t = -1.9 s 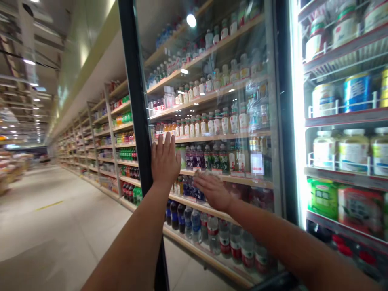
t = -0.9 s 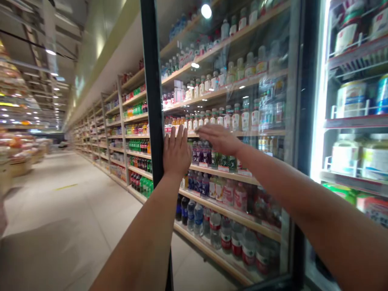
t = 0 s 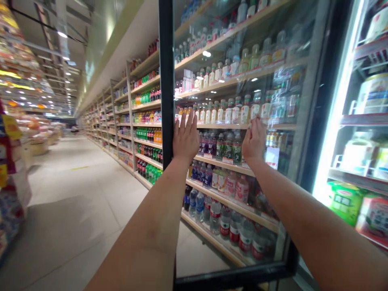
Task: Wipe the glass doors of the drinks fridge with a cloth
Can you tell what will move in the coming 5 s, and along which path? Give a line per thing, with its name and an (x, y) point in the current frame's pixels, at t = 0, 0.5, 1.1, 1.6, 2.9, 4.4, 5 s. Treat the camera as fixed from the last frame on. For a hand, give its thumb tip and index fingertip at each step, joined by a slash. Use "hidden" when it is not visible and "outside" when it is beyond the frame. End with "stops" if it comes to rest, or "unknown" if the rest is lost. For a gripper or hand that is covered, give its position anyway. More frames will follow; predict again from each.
small white cloth: (255, 123) (245, 181) (253, 96) (275, 129) hidden (285, 116) (254, 150)
right hand: (249, 131)/(251, 119) (239, 193)/(241, 180) (251, 105)/(248, 95) (271, 130)/(275, 120) unknown

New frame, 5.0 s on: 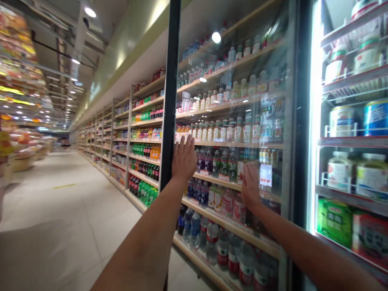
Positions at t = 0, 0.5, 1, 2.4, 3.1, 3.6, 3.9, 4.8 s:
small white cloth: (248, 167) (220, 146) (217, 158) (206, 142) (212, 158) (212, 159) (209, 150) (211, 155)
left hand: (195, 152)/(194, 138) (195, 153)/(195, 138) (195, 152)/(195, 138) (202, 153)/(210, 143) (204, 161)/(216, 159) (201, 161)/(216, 158) (202, 153)/(215, 148) (200, 158)/(214, 151)
right hand: (244, 179)/(243, 165) (222, 157)/(213, 146) (211, 166)/(205, 154) (242, 174)/(244, 161) stops

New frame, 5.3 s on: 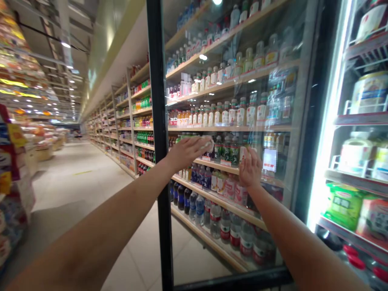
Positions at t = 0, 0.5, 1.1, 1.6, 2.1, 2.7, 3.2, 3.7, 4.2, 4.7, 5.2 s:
small white cloth: (207, 145) (203, 136) (209, 148) (212, 158) (194, 166) (209, 153) (216, 139) (206, 132) (204, 133) (204, 130) (209, 117)
left hand: (195, 147)/(214, 142) (193, 146)/(209, 141) (200, 153)/(212, 149) (205, 165)/(218, 160) (192, 167)/(191, 143) (197, 143)/(195, 125) stops
right hand: (242, 161)/(244, 149) (243, 161)/(244, 149) (243, 161)/(244, 149) (241, 162)/(243, 148) (200, 174)/(191, 163) (206, 167)/(196, 166) (209, 151)/(202, 149) (207, 138)/(199, 135) (198, 141)/(194, 134) (203, 134)/(194, 132) (205, 127)/(196, 125)

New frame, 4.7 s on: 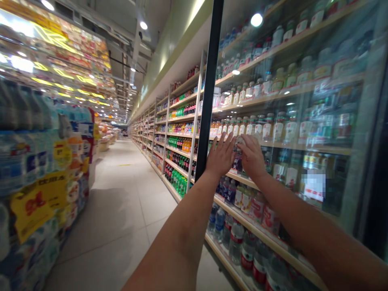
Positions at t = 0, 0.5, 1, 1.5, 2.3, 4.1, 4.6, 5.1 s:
small white cloth: (246, 142) (251, 131) (250, 125) (252, 131) (258, 138) (334, 148) (341, 167) (307, 136)
right hand: (244, 146)/(235, 143) (247, 140)/(237, 136) (250, 135)/(240, 129) (251, 138)/(241, 131) (259, 143)/(249, 136) (323, 153)/(323, 146) (333, 175)/(330, 166) (298, 144)/(296, 137)

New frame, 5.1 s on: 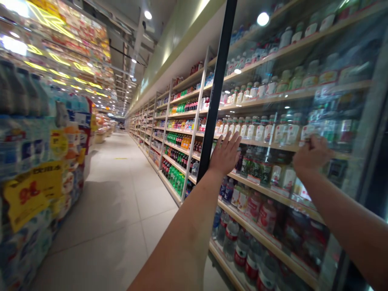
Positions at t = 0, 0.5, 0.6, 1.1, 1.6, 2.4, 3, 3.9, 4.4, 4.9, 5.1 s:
small white cloth: (310, 139) (262, 165) (268, 146) (249, 132) (248, 146) (252, 158) (256, 161) (270, 169) (277, 172) (297, 170) (298, 179)
right hand: (301, 146)/(299, 140) (265, 170)/(255, 163) (266, 152)/(258, 146) (247, 142)/(238, 135) (250, 151)/(241, 144) (256, 163)/(247, 155) (257, 171)/(249, 162) (273, 176)/(265, 166) (277, 182)/(269, 169) (292, 183)/(287, 170) (296, 186)/(291, 171)

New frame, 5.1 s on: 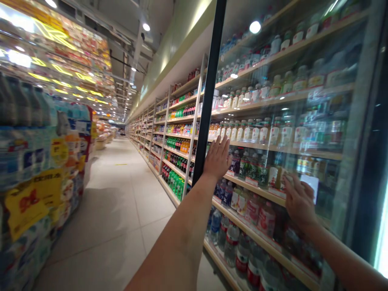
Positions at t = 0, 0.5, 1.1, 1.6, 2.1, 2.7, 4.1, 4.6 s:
small white cloth: (291, 179) (310, 155) (260, 137) (231, 131) (246, 138) (239, 195) (246, 161) (250, 160)
left hand: (231, 155)/(229, 140) (231, 155)/(229, 140) (230, 155)/(229, 140) (230, 155)/(230, 140) (230, 155)/(229, 140) (230, 156)/(230, 140) (236, 167)/(251, 164) (241, 160)/(252, 160)
right hand: (289, 187)/(284, 172) (306, 161)/(300, 150) (262, 152)/(253, 139) (242, 133)/(233, 126) (245, 148)/(240, 136) (241, 206)/(229, 197) (301, 146)/(302, 132) (301, 148)/(302, 134)

